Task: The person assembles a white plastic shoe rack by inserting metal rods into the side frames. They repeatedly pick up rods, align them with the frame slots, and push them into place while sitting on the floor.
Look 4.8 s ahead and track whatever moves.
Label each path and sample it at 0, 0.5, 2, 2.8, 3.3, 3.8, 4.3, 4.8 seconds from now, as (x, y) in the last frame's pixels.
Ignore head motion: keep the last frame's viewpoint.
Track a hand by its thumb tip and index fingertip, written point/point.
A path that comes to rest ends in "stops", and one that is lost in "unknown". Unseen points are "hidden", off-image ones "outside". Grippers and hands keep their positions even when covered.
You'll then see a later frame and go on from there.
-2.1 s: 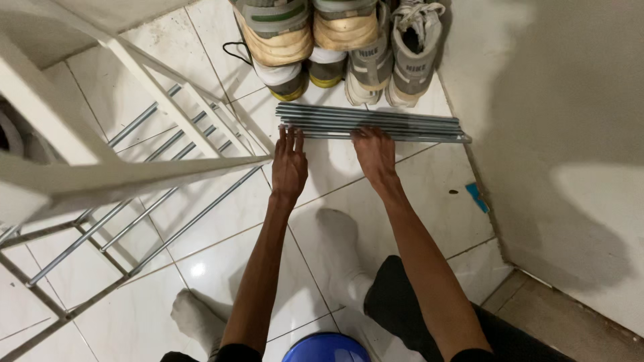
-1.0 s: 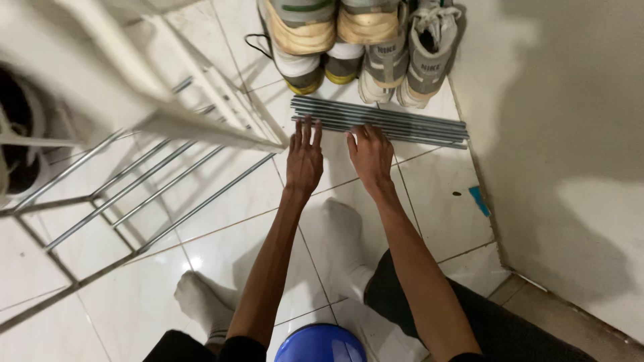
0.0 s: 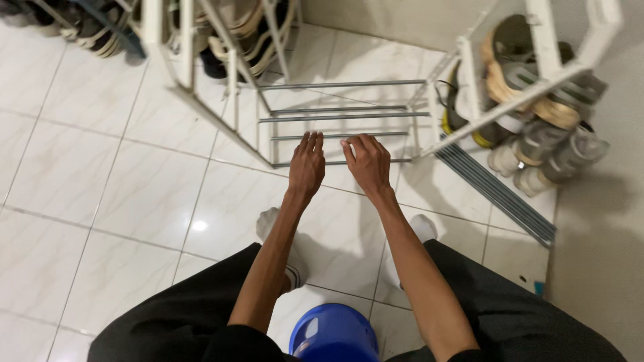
white plastic rack side frame: (206, 70) (206, 70) (194, 64) (200, 59) (200, 59) (202, 55) (195, 59) (195, 55)
gray metal rod: (344, 117) (344, 117) (349, 158) stops
left hand: (320, 152)/(318, 133) (290, 149)/(283, 129) (259, 142)/(250, 118) (262, 142)/(251, 116) (263, 144)/(251, 115) (264, 140)/(253, 115) (264, 143)/(252, 117) (266, 138)/(252, 116)
right hand: (343, 142)/(349, 144) (295, 131)/(298, 125) (257, 120)/(263, 127) (260, 120)/(269, 128) (267, 123)/(278, 137) (269, 126)/(283, 133) (279, 128)/(295, 143) (277, 129)/(289, 137)

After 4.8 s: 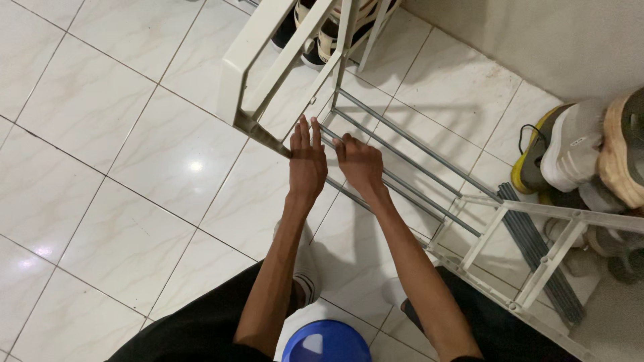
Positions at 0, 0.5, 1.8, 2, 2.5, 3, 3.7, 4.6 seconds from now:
right hand: (336, 140)/(346, 150) (324, 128)/(329, 138) (322, 130)/(331, 139) (322, 130)/(334, 137) (326, 126)/(333, 149) (325, 134)/(336, 140) (321, 130)/(326, 141) (323, 125)/(327, 141)

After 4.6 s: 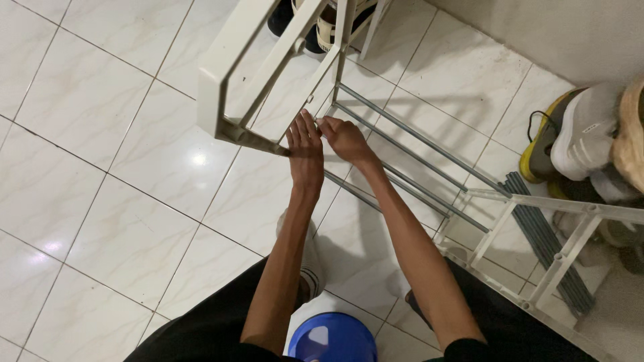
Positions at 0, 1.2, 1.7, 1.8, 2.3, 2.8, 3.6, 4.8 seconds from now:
white plastic rack side frame: (276, 58) (270, 64) (267, 62) (265, 61) (262, 59) (269, 60) (266, 64) (288, 66)
right hand: (320, 120)/(325, 136) (316, 124)/(324, 137) (317, 126)/(322, 134) (320, 128)/(324, 135) (322, 138)/(324, 131) (321, 123)/(328, 149) (318, 130)/(332, 136) (323, 134)/(329, 133)

